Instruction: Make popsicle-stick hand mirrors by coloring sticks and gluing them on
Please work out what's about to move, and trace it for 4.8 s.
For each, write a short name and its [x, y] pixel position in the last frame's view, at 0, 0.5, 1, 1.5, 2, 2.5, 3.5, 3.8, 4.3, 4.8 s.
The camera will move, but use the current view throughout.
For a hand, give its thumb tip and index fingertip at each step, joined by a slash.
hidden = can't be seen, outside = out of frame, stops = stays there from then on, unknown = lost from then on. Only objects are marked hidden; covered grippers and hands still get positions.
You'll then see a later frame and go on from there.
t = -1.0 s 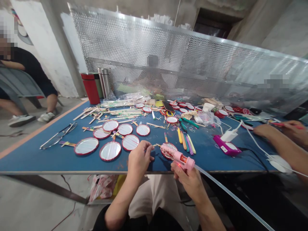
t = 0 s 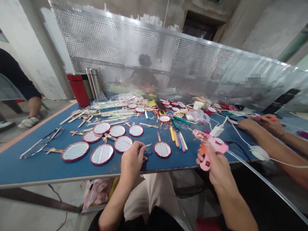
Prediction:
pink hot glue gun: [211, 143] [200, 142] [199, 143] stops
right hand: [204, 142]/[200, 148] [199, 139]/[199, 139] [201, 141]/[201, 140] [204, 143]/[209, 144] [213, 145]/[217, 146] [198, 144]/[197, 142] [169, 138]/[168, 141] [171, 139]/[171, 142] [157, 153]/[166, 137] [157, 152]/[165, 136]

